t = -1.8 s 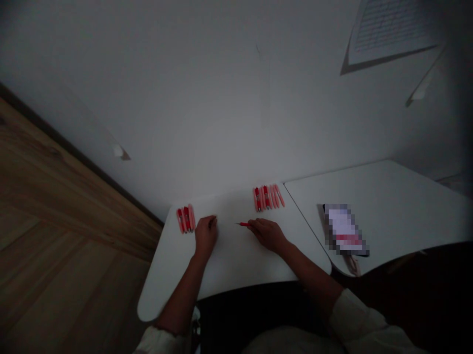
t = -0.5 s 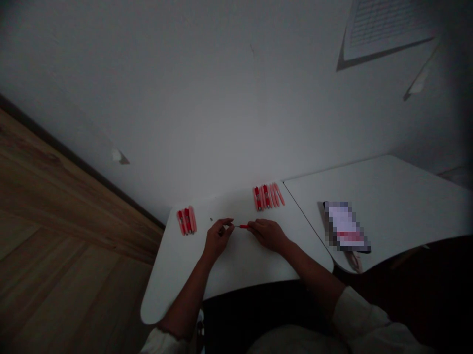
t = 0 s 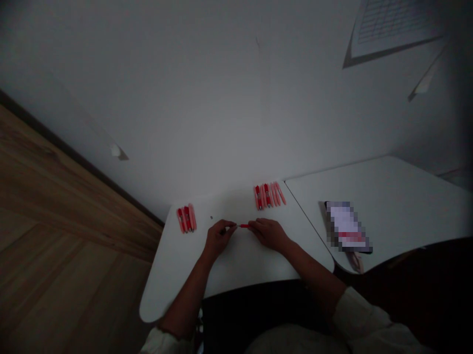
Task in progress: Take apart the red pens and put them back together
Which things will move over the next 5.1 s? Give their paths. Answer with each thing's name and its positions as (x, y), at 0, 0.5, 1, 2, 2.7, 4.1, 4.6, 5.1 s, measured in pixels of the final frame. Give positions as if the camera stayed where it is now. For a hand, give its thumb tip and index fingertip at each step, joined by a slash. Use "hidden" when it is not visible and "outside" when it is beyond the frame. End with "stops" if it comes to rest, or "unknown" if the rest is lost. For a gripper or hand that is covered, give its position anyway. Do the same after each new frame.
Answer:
red ink refill: hidden hidden hidden hidden hidden (235, 227) (231, 226) (208, 223)
small pen spring: (237, 226) (236, 225) (220, 217) (207, 221) stops
left hand: (234, 228)/(235, 226) (232, 226)/(232, 226) (218, 221)/(218, 218) (209, 222)/(207, 221) (230, 229)/(231, 220) (228, 228)/(229, 227) (219, 225)/(220, 227) (202, 227)/(202, 226)

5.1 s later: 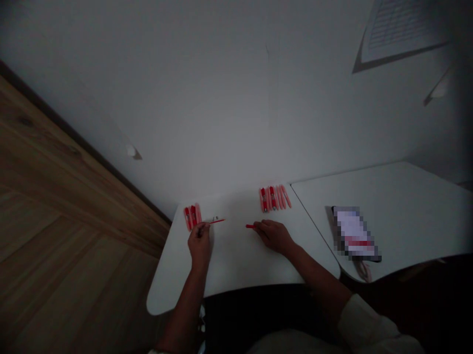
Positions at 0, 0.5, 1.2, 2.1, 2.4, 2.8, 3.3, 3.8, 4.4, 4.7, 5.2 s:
red rubber pen grip: (250, 226) (250, 227) (250, 227) (249, 228) (249, 231) (248, 231) (249, 231) (248, 231) (249, 233) (247, 232) (231, 223)
left hand: (208, 226)/(208, 225) (218, 233)/(217, 234) (224, 226)/(220, 226) (237, 224)/(236, 217) (246, 233)/(247, 229) (247, 233)/(247, 231) (247, 233)/(247, 232) (247, 233)/(248, 233) (247, 234)/(248, 233) (245, 232)/(246, 232) (230, 225)/(229, 223)

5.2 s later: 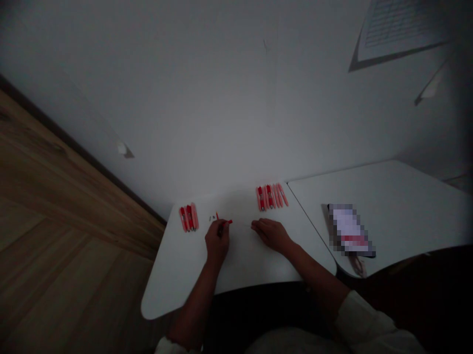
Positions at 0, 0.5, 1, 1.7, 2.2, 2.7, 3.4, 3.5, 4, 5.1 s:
red rubber pen grip: (228, 222) (222, 214) stops
clear plastic pen barrel: hidden hidden hidden (247, 234) (246, 235) (245, 234) (241, 233) (240, 232) (221, 218) hidden
left hand: (227, 225)/(227, 223) (222, 217)/(221, 216) (226, 217)/(224, 216) (243, 237)/(245, 232) (243, 235)/(244, 236) (242, 235)/(243, 238) (240, 232)/(240, 239) (238, 232)/(238, 239) (219, 222)/(217, 219) (231, 220)/(229, 218)

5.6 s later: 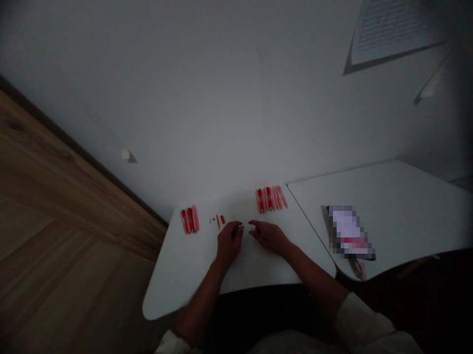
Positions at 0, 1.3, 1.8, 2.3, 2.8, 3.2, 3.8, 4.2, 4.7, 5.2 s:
pen upper barrel with red clip: (256, 229) (257, 228) (256, 230) (257, 226) (256, 221) (256, 222) (256, 224) (257, 223) (265, 213) (253, 212)
red pen click plunger: hidden hidden hidden hidden hidden (248, 227) (247, 228) (248, 228) (246, 229) (239, 225)
left hand: (241, 228)/(242, 224) (238, 218)/(237, 214) (252, 237)/(254, 230) (245, 233)/(246, 229) (246, 231)/(246, 227) (246, 231)/(247, 227) (246, 231)/(246, 226) (247, 231)/(248, 228) (246, 231)/(246, 230) (240, 227)/(239, 225)
right hand: (251, 233)/(249, 223) (252, 231)/(251, 225) (257, 236)/(249, 223) (256, 232)/(252, 224) (259, 220)/(257, 212) (257, 221)/(256, 213) (257, 221)/(256, 221) (257, 220)/(257, 221) (265, 212)/(262, 210) (250, 216)/(251, 210)

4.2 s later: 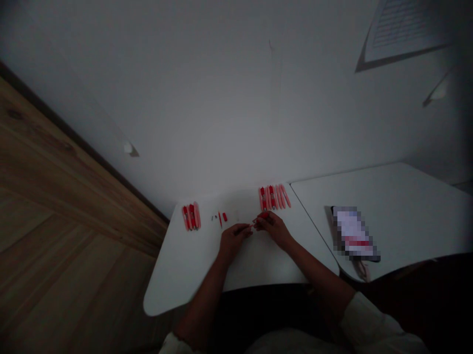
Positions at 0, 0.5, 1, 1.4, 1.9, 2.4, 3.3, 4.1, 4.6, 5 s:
pen upper barrel with red clip: (259, 221) (267, 212) (256, 210) (251, 206) (252, 210) stops
red pen click plunger: (251, 226) (249, 227) (241, 223) (239, 223) (242, 223) (246, 226) (244, 233) stops
left hand: (250, 230)/(250, 226) (249, 230)/(249, 228) (242, 225)/(242, 224) (240, 225)/(240, 223) (243, 226)/(242, 223) (245, 228)/(246, 226) (243, 232)/(243, 227) (205, 245)/(208, 251) (198, 256)/(200, 267) (204, 249)/(206, 260)
right hand: (260, 219)/(260, 220) (268, 211)/(265, 208) (252, 214)/(253, 209) (249, 212)/(250, 208) (251, 219)/(246, 212) (253, 226)/(250, 225) (252, 231)/(251, 230) (277, 227)/(280, 237) (275, 235)/(281, 248) (274, 236)/(281, 248)

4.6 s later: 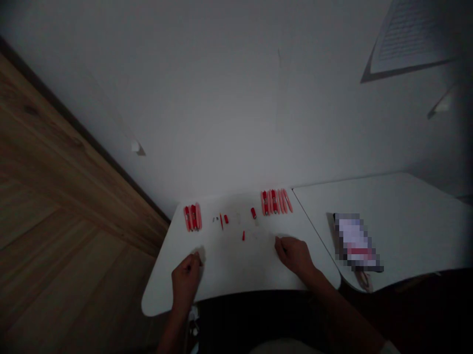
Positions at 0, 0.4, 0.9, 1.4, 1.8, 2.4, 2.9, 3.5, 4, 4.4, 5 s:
red pen click plunger: (244, 236) (244, 236) (243, 236) (236, 228) (236, 229) (243, 234) (247, 238) (250, 240) (251, 239) (251, 239) (245, 234)
left hand: (199, 257)/(200, 268) (205, 250)/(206, 261) (247, 237)/(241, 233) (236, 230)/(236, 230) (235, 231)/(235, 229) (241, 237)/(241, 233) (243, 240)/(243, 236) (248, 242)/(248, 240) (248, 242)/(251, 240) (249, 242)/(251, 240) (243, 238)/(244, 234)
right hand: (277, 239)/(282, 253) (276, 240)/(282, 253) (274, 240)/(280, 253) (272, 239)/(278, 249) (258, 239)/(259, 230) (255, 237)/(253, 236) (254, 240)/(251, 239) (254, 242)/(250, 241) (255, 241)/(251, 241) (255, 241)/(250, 240) (257, 219)/(258, 217)

